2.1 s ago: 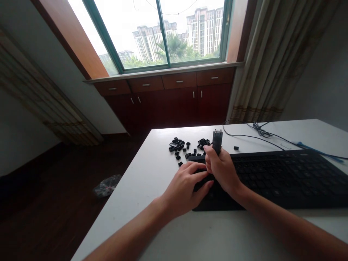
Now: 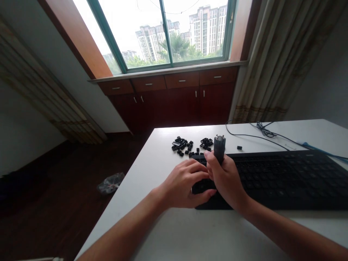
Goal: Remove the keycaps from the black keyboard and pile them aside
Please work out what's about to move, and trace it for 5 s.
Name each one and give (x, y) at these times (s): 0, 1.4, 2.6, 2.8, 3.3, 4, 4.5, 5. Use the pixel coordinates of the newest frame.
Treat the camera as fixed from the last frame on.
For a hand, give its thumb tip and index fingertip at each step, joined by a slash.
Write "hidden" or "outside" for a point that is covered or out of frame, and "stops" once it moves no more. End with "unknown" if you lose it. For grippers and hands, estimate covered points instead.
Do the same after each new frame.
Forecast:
black keycap puller: (219, 149) (231, 143) (228, 154) (240, 159) (244, 148) (224, 169) (239, 169) (242, 146)
small black keycap: hidden hidden hidden hidden (191, 156) (184, 160) stops
left hand: (213, 190)/(214, 180) (200, 169)/(190, 172) (222, 191)/(221, 189) (223, 189)/(223, 187) (195, 161)/(195, 155) (213, 201)/(213, 194) (221, 201)/(214, 200) (196, 165)/(199, 158)
right hand: (205, 152)/(211, 167) (213, 147)/(225, 160) (211, 154)/(219, 171) (218, 156)/(224, 173) (222, 149)/(232, 165) (207, 167)/(209, 181) (217, 167)/(221, 187) (221, 148)/(232, 163)

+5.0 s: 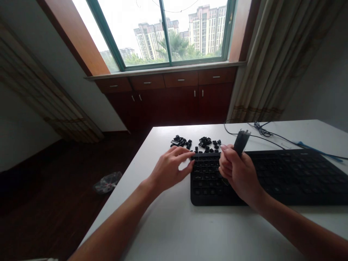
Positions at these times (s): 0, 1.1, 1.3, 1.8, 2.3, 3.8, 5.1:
black keycap puller: (240, 144) (243, 166) (245, 168) (261, 148) (243, 137) (248, 140) (246, 132)
small black keycap: (191, 158) (186, 163) (186, 163) (186, 163) (186, 163) hidden hidden
small black keycap: hidden hidden hidden (217, 182) (185, 151) hidden hidden
left hand: (194, 163)/(197, 156) (226, 197)/(222, 200) (226, 196)/(223, 199) (219, 188)/(218, 184) (187, 155)/(186, 146) (207, 161)/(210, 156) (231, 192)/(235, 180)
right hand: (220, 146)/(230, 160) (220, 163)/(225, 184) (221, 163)/(226, 183) (231, 144)/(240, 164) (224, 139)/(236, 153) (233, 141)/(239, 155) (231, 138)/(247, 151)

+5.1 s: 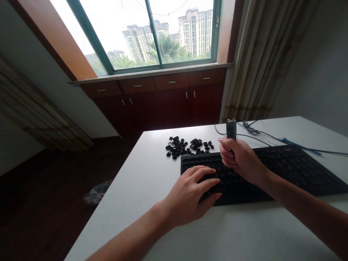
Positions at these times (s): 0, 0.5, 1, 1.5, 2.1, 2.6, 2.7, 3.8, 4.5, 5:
black keycap puller: (231, 133) (262, 145) (256, 150) (262, 154) (253, 147) (257, 158) (247, 152) (257, 151) (267, 160) (277, 153)
left hand: (219, 194)/(223, 181) (234, 196)/(234, 184) (238, 191)/(241, 186) (241, 195)/(240, 188) (239, 193)/(240, 189) (239, 194)/(236, 179) (242, 194)/(238, 171) (244, 194)/(243, 175) stops
right hand: (217, 140)/(233, 152) (244, 148)/(258, 166) (239, 153)/(249, 167) (244, 157)/(249, 169) (235, 151)/(245, 164) (237, 162)/(249, 176) (235, 163)/(247, 176) (242, 152)/(251, 173) (247, 160)/(251, 179) (255, 152)/(259, 170)

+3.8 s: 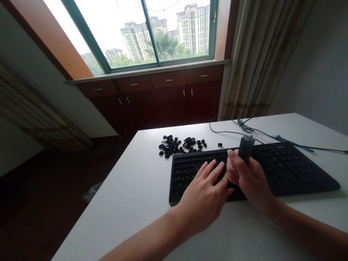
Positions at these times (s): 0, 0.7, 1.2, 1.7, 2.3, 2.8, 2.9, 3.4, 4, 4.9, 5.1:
black keycap puller: (245, 150) (254, 159) (265, 152) (273, 157) (265, 156) (260, 150) (264, 153) (262, 164) (259, 165) (256, 172) (248, 175)
left hand: (233, 192)/(233, 174) (230, 191)/(235, 175) (232, 193)/(233, 176) (230, 191)/(235, 182) (232, 192)/(236, 182) (232, 190)/(235, 185) stops
right hand: (230, 151)/(239, 172) (235, 159)/(239, 178) (243, 151)/(247, 169) (246, 152)/(251, 169) (242, 153)/(247, 173) (240, 151)/(249, 170) (240, 153)/(249, 170) (249, 173)/(252, 179) (245, 177)/(253, 176) (242, 181)/(255, 184) (240, 182)/(253, 187)

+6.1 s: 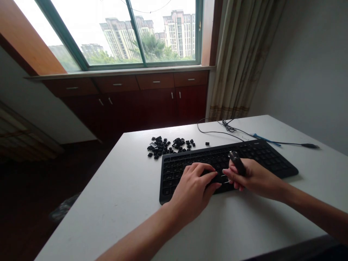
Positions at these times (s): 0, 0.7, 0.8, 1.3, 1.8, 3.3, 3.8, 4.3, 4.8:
black keycap puller: (238, 163) (230, 171) (232, 173) (231, 173) (225, 169) (221, 135) (215, 132) (235, 143) (242, 151)
left hand: (219, 184)/(221, 177) (219, 183)/(225, 179) (219, 182)/(224, 179) (219, 182)/(224, 179) (218, 183)/(224, 179) (197, 168)/(199, 161) (206, 189)/(203, 177) (216, 185)/(216, 181) (216, 184)/(216, 182)
right hand: (222, 174)/(232, 178) (227, 175)/(231, 176) (231, 177)/(232, 178) (225, 180)/(230, 184) (229, 177)/(231, 180) (205, 136)/(208, 149) (200, 130)/(209, 146) (222, 142)/(228, 161) (223, 150)/(228, 167)

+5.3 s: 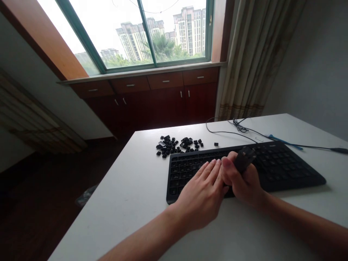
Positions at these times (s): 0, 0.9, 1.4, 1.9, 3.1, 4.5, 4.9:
black keycap puller: (243, 160) (243, 153) (215, 159) (234, 164) (236, 140) (207, 136) (229, 133)
long black spacebar keycap: hidden hidden hidden hidden (199, 182) (157, 160) (157, 160)
left hand: (226, 191)/(232, 171) (228, 193)/(234, 180) (218, 193)/(226, 176) (215, 194)/(229, 171) (209, 180)/(212, 182) (197, 183)/(201, 167) (201, 193)/(207, 190)
right hand: (222, 164)/(230, 179) (225, 153)/(231, 170) (202, 162)/(209, 174) (214, 163)/(219, 180) (221, 142)/(228, 154) (195, 139)/(204, 156) (213, 134)/(221, 149)

